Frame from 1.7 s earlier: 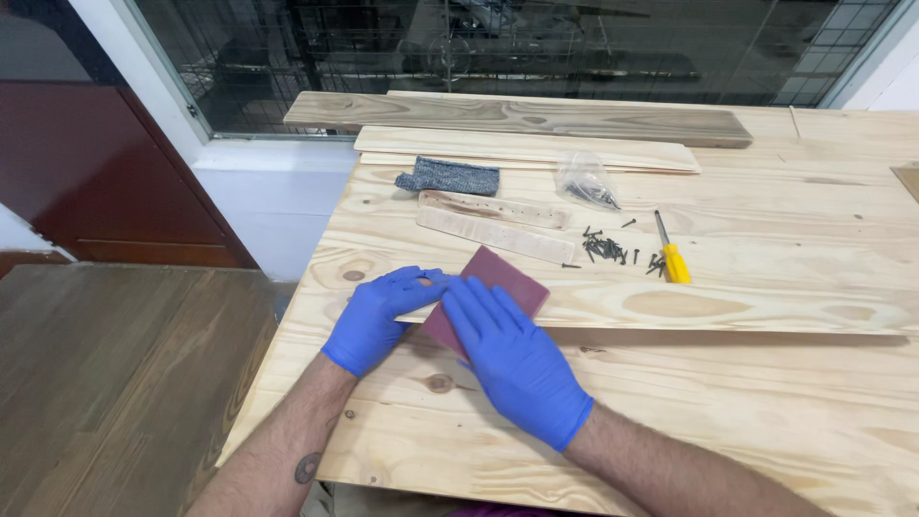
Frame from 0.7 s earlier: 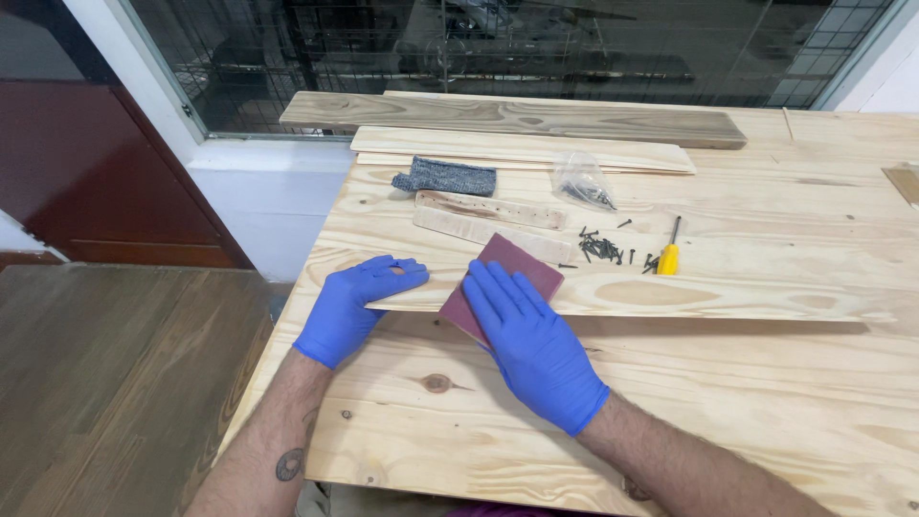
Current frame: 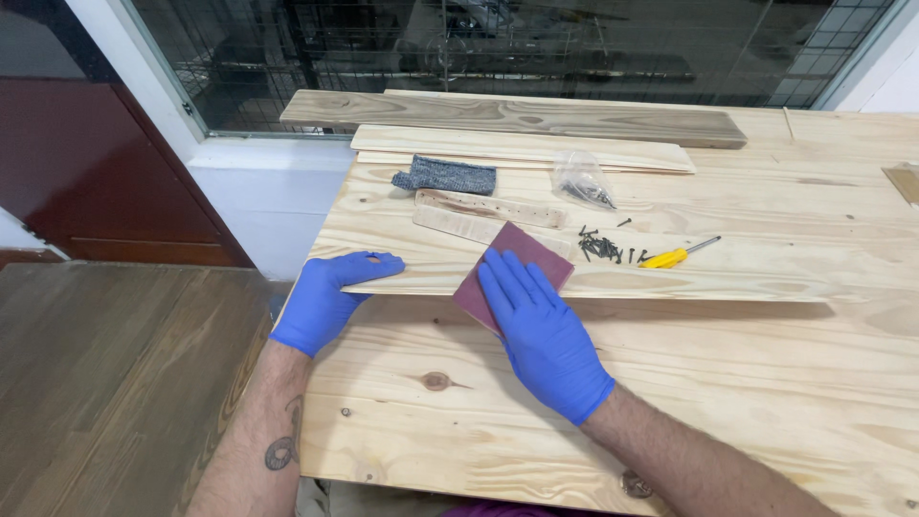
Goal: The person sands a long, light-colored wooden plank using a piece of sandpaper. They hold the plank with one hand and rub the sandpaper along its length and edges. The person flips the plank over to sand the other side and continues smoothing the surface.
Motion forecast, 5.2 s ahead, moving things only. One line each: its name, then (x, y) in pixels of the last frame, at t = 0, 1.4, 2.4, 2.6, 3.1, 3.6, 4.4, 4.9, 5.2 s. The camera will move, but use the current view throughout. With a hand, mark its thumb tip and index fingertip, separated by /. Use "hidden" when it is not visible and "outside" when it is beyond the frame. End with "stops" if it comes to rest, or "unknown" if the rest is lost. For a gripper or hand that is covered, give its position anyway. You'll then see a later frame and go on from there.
long light wooden plank: (596, 281) (528, 265) (522, 266) (521, 266) (518, 261) (517, 263) (483, 255) (480, 265) (454, 293)
maroon sandpaper sheet: (513, 280) (521, 269) (522, 296) (573, 258) (534, 292) (576, 256) (571, 240) (568, 263) (518, 311)
yellow-handled screwdriver: (679, 254) (665, 247) (673, 237) stops
left hand: (382, 288)/(395, 269) (324, 273)/(327, 254) (315, 279)/(317, 264) (314, 279)/(315, 263) (311, 275)/(312, 261) (312, 289)/(315, 271) (293, 281)/(308, 269) (474, 275)/(468, 267) (431, 310)/(445, 299)
right hand: (499, 345)/(475, 292) (523, 327)/(491, 279) (542, 345)/(504, 296) (576, 310)/(559, 257) (558, 332)/(523, 291) (589, 313)/(555, 265) (569, 291)/(550, 237) (542, 299)/(529, 251) (525, 355)/(487, 320)

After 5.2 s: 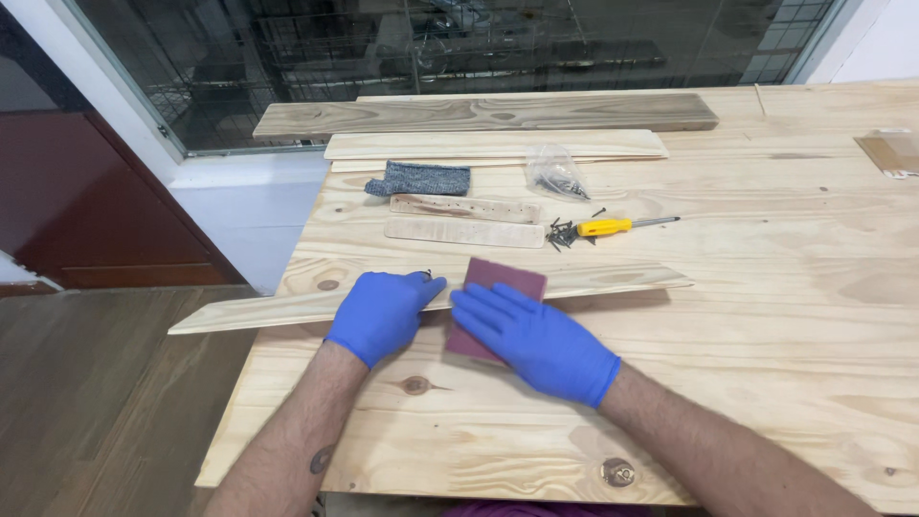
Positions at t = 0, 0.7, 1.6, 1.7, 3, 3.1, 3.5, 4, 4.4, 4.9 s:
long light wooden plank: (435, 297) (437, 294) (435, 289) (435, 289) (432, 288) (430, 289) (428, 286) (427, 279) stops
maroon sandpaper sheet: (495, 312) (490, 316) (527, 277) (531, 276) (501, 306) (526, 282) (552, 271) (575, 257) (583, 259) (566, 276)
left hand: (413, 315)/(427, 303) (434, 312)/(438, 296) (425, 301)/(433, 290) (425, 300)/(434, 289) (433, 298)/(435, 288) (434, 299)/(436, 287) (434, 296)/(435, 284) (424, 293)/(428, 279) stops
right hand: (506, 355)/(464, 322) (498, 357)/(460, 325) (519, 329)/(485, 291) (529, 322)/(504, 270) (509, 346)/(474, 303) (531, 329)/(492, 290) (553, 315)/(522, 267) (576, 297)/(558, 245) (585, 297)/(567, 246) (573, 309)/(556, 260)

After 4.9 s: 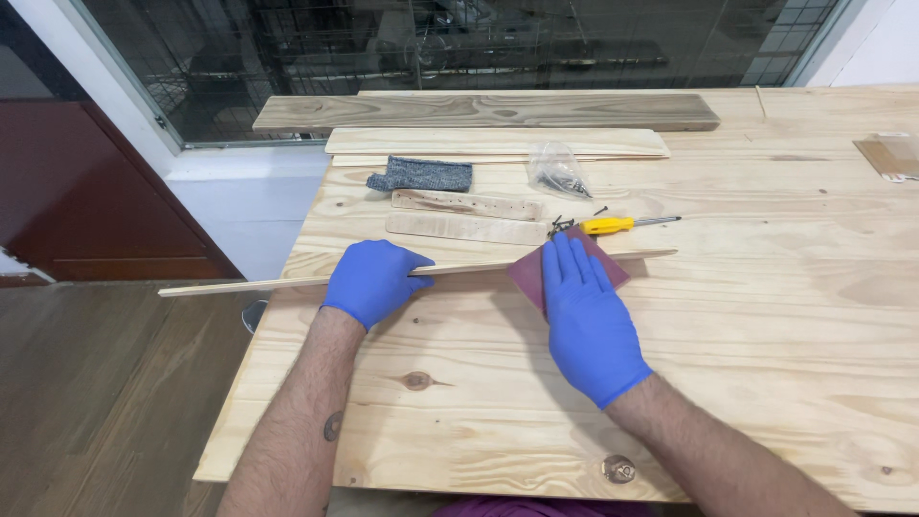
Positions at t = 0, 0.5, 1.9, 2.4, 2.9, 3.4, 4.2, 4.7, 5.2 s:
long light wooden plank: (425, 270) (425, 270) (425, 268) (425, 268) (425, 270) (421, 270) (422, 273) (458, 285) (463, 287)
maroon sandpaper sheet: (569, 273) (578, 270) (609, 254) (636, 245) (639, 241) (651, 234) (643, 122) (523, 273) (540, 277)
left hand: (423, 285)/(424, 271) (423, 285)/(425, 272) (423, 282)/(425, 270) (422, 283)/(424, 270) (421, 281)/(424, 268) (423, 282)/(425, 269) (429, 285)/(429, 269) (474, 291)/(465, 260) (503, 275)/(540, 246)
right hand: (575, 306)/(559, 257) (573, 331)/(566, 258) (608, 293)/(595, 243) (629, 274)/(623, 227) (630, 266)/(624, 214) (667, 253)/(667, 225) (637, 157)/(642, 128) (529, 328)/(506, 266) (563, 306)/(559, 248)

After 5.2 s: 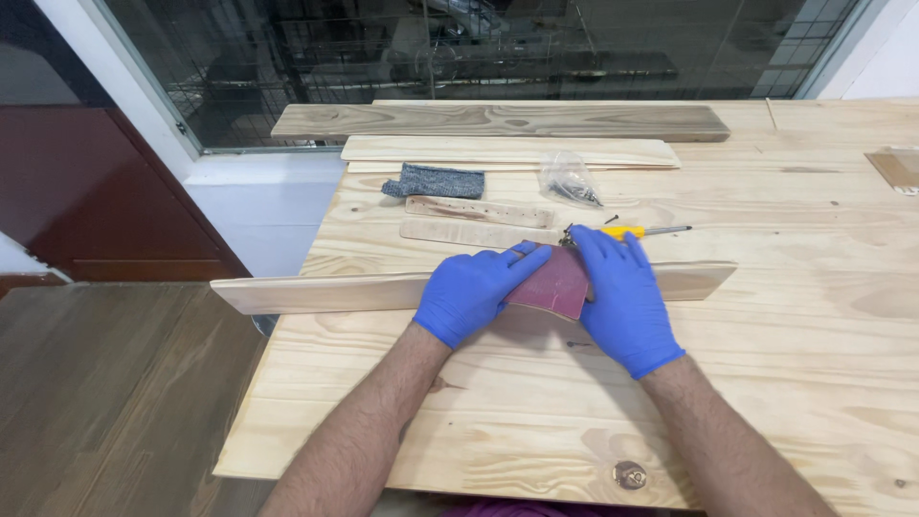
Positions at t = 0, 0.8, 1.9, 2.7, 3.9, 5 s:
maroon sandpaper sheet: (550, 280) (553, 275) (533, 265) (513, 253) (537, 272) (483, 253)
left hand: (514, 277)/(551, 249) (556, 303)/(587, 288) (532, 298)/(553, 282) (521, 273)/(540, 253) (531, 289)/(551, 273) (480, 279)/(500, 254)
right hand: (572, 308)/(569, 251) (595, 302)/(609, 286) (584, 299)/(603, 281) stops

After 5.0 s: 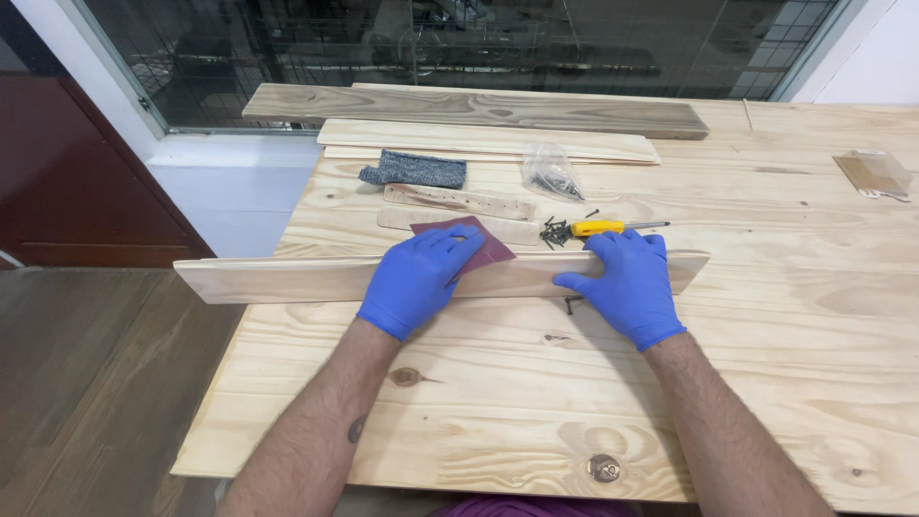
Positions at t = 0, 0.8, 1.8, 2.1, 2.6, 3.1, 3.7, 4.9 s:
long light wooden plank: (442, 277) (440, 294) (442, 291) (455, 288) (502, 292) (536, 284) (530, 275) (532, 273)
maroon sandpaper sheet: (462, 247) (446, 271) (400, 265) (405, 264) (429, 288) (495, 282) (509, 271) (464, 244)
left hand: (458, 273)/(480, 249) (440, 293)/(467, 270) (404, 301)/(428, 264) (414, 299)/(441, 271) (418, 286)/(439, 266) (497, 303)/(519, 286) (497, 289)/(518, 277) (472, 277)/(495, 262)
right hand: (559, 292)/(584, 275) (565, 299)/(585, 280) (562, 298)/(584, 282) (577, 295)/(598, 278) (623, 286)/(645, 265) (553, 301)/(555, 293) (545, 284)/(552, 274) (529, 293)/(550, 276)

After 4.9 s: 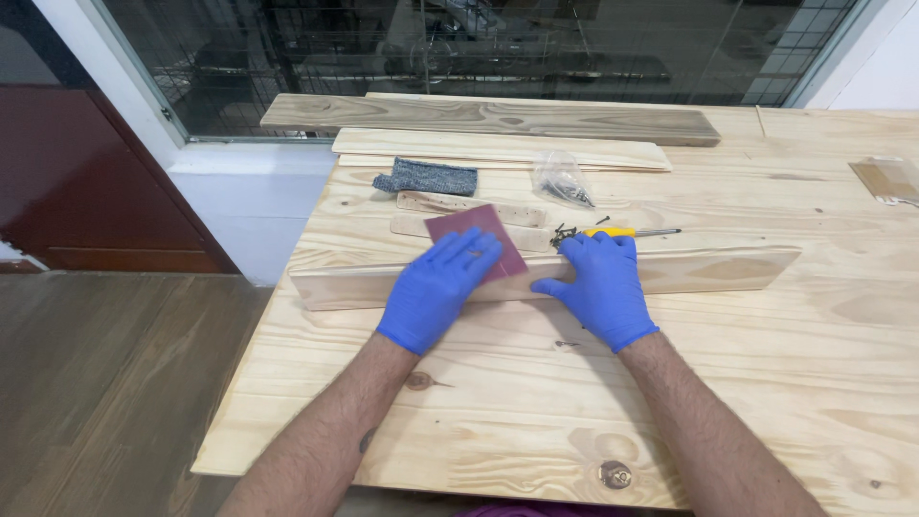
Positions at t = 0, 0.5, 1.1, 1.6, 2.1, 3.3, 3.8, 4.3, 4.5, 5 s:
long light wooden plank: (543, 277) (543, 277) (543, 277) (572, 274) (597, 278) (607, 276) (607, 273) (608, 271) (612, 271) (638, 268)
maroon sandpaper sheet: (475, 248) (477, 255) (440, 247) (431, 246) (479, 266) (473, 251) (476, 259) (465, 259) (472, 266) (451, 257)
left hand: (483, 281)/(506, 266) (480, 292)/(500, 279) (445, 276)/(469, 252) (437, 270)/(458, 253) (473, 287)/(499, 269) (483, 282)/(504, 264) (480, 294)/(504, 279) (464, 287)/(490, 273) (463, 285)/(490, 271) (451, 270)/(471, 252)
right hand: (540, 297)/(561, 280) (534, 297)/(561, 277) (537, 299)/(559, 278) (565, 293)/(588, 272) (527, 301)/(544, 282) (539, 295)/(553, 283) (534, 294)/(554, 280) (538, 294)/(556, 279) (541, 294)/(558, 278) (575, 286)/(594, 271)

